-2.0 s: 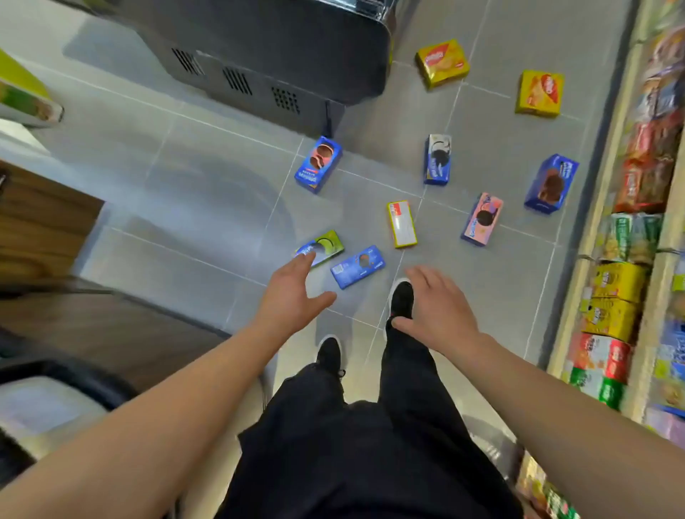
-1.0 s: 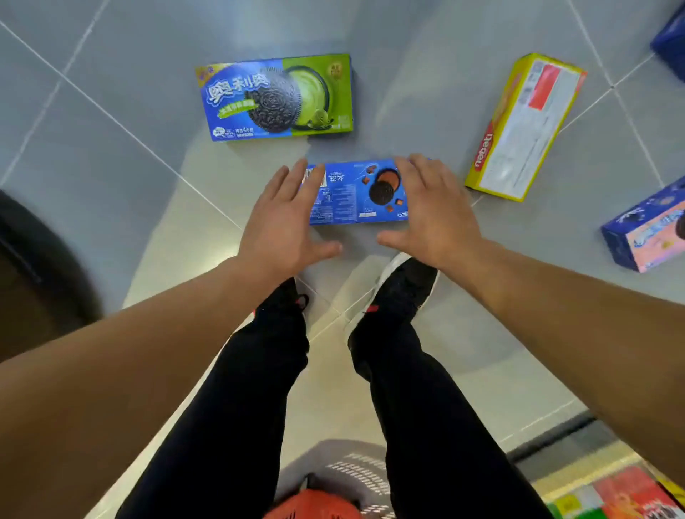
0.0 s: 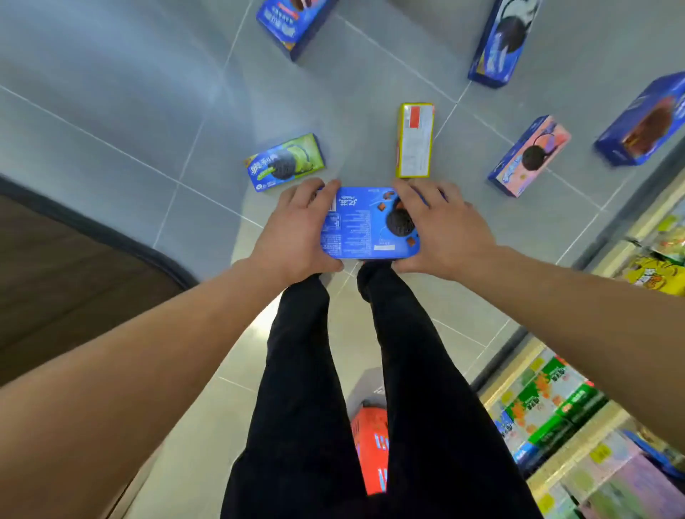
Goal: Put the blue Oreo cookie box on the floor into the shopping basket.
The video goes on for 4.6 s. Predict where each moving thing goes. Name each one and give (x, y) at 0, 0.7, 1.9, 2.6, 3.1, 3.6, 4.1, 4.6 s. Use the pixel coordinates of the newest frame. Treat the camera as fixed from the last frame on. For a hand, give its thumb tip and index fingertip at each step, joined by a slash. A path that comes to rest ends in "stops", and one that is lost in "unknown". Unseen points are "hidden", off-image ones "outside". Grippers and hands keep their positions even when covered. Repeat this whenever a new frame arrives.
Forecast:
blue chocolate Oreo cookie box: (366, 223) outside outside outside outside outside outside outside
left hand: (339, 265)/(331, 184) outside outside outside outside outside outside outside
right hand: (391, 267)/(396, 181) outside outside outside outside outside outside outside

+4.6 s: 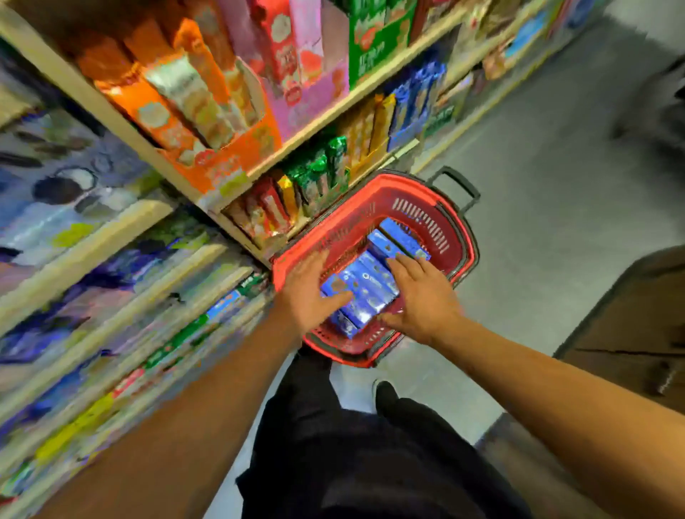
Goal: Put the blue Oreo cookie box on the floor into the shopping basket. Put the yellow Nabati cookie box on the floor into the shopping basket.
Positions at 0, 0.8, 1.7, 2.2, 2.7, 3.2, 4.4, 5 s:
left hand: (349, 296)/(322, 255) outside outside outside outside outside outside outside
right hand: (378, 321)/(392, 263) outside outside outside outside outside outside outside

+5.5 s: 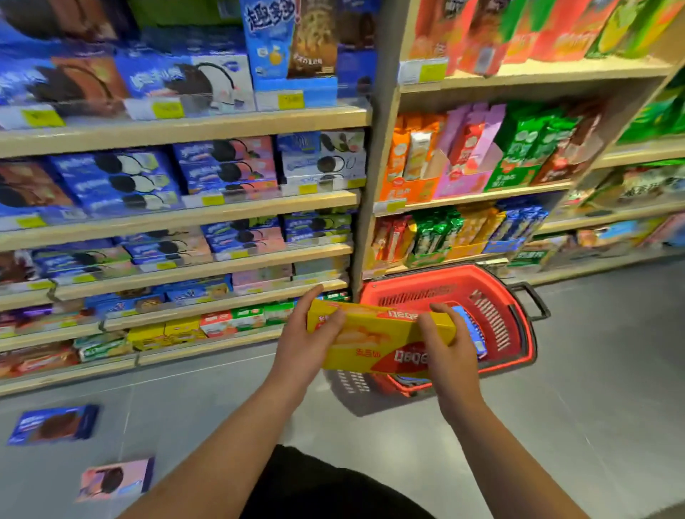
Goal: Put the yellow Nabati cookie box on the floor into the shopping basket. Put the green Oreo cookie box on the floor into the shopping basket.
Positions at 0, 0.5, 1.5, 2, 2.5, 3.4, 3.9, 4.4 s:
yellow Nabati cookie box: (380, 338) (441, 284) (441, 333) (445, 342) (446, 327) (446, 327) (446, 327) hidden
left hand: (345, 305)/(328, 282) (433, 246)/(420, 234) (437, 318)/(437, 308) (438, 332)/(442, 314) (435, 310)/(439, 301) (446, 260)/(440, 235) (361, 351)/(324, 324) outside
right hand: (420, 315)/(427, 306) (476, 276)/(477, 281) (454, 341)/(454, 349) (446, 350)/(463, 368) (428, 325)/(448, 337) (451, 292)/(471, 261) (383, 352)/(368, 305) outside

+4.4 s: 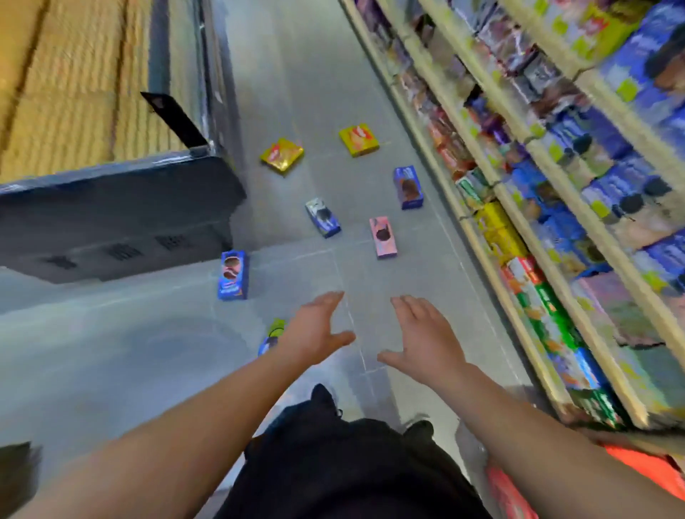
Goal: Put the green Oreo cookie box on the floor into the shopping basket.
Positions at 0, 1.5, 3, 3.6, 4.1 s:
green and blue Oreo cookie box: (272, 337) (272, 337) (225, 324) (151, 258) (135, 234)
left hand: (352, 333)/(340, 289) (220, 345)/(194, 356) (231, 332)/(204, 338) (148, 257)/(145, 282) (97, 257)/(71, 256)
right hand: (374, 349)/(395, 291) (237, 319)/(214, 306) (247, 311)/(218, 310) (177, 233)/(138, 227) (144, 214)/(121, 191)

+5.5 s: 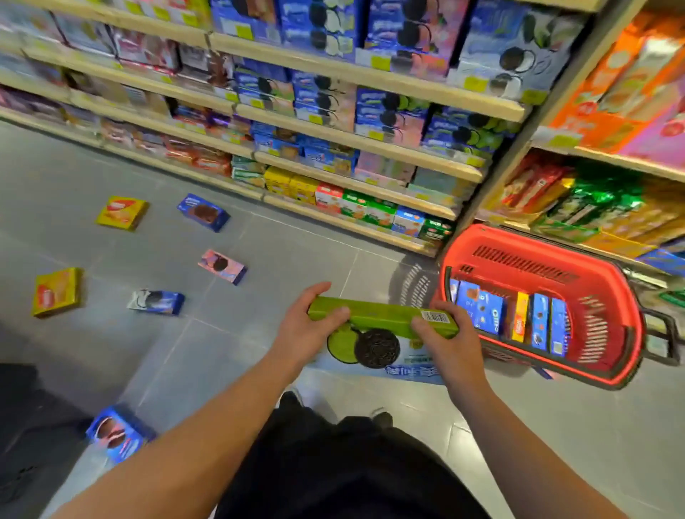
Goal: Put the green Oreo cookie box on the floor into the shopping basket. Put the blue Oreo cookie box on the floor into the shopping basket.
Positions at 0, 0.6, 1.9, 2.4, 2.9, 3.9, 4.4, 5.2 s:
green and blue Oreo cookie box: (378, 338) (499, 262) (514, 322) (512, 313) stops
left hand: (348, 309)/(335, 285) (490, 231)/(476, 220) (509, 308)/(525, 297) (526, 275)/(542, 269) (533, 236)/(548, 215) (182, 375)/(148, 343) (0, 472)/outside outside
right hand: (411, 320)/(427, 305) (533, 262)/(550, 265) (506, 329)/(516, 350) (513, 295)/(541, 311) (523, 267)/(571, 265) (229, 374)/(227, 312) (62, 436)/(38, 385) (13, 472)/outside

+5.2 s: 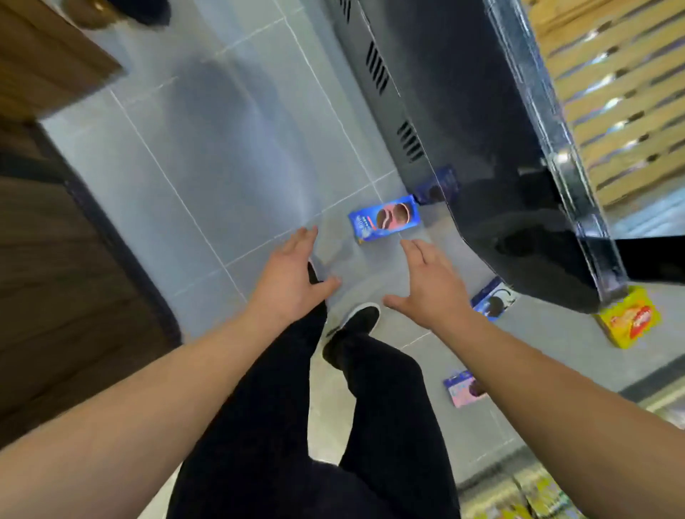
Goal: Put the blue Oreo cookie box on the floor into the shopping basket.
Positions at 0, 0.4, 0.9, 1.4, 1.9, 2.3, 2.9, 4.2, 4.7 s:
blue Oreo box with pink-filled cakes pictured: (384, 218) (384, 218) (384, 217) (362, 231) (406, 300) outside outside outside outside
left hand: (339, 277)/(313, 224) (352, 246)/(332, 215) (364, 239)/(352, 209) (340, 251)/(324, 213) (349, 337)/(380, 237) outside/(538, 516) outside outside outside
right hand: (383, 296)/(405, 238) (379, 249)/(385, 213) (382, 231)/(377, 201) (361, 255)/(355, 207) (383, 345)/(430, 261) outside outside outside outside

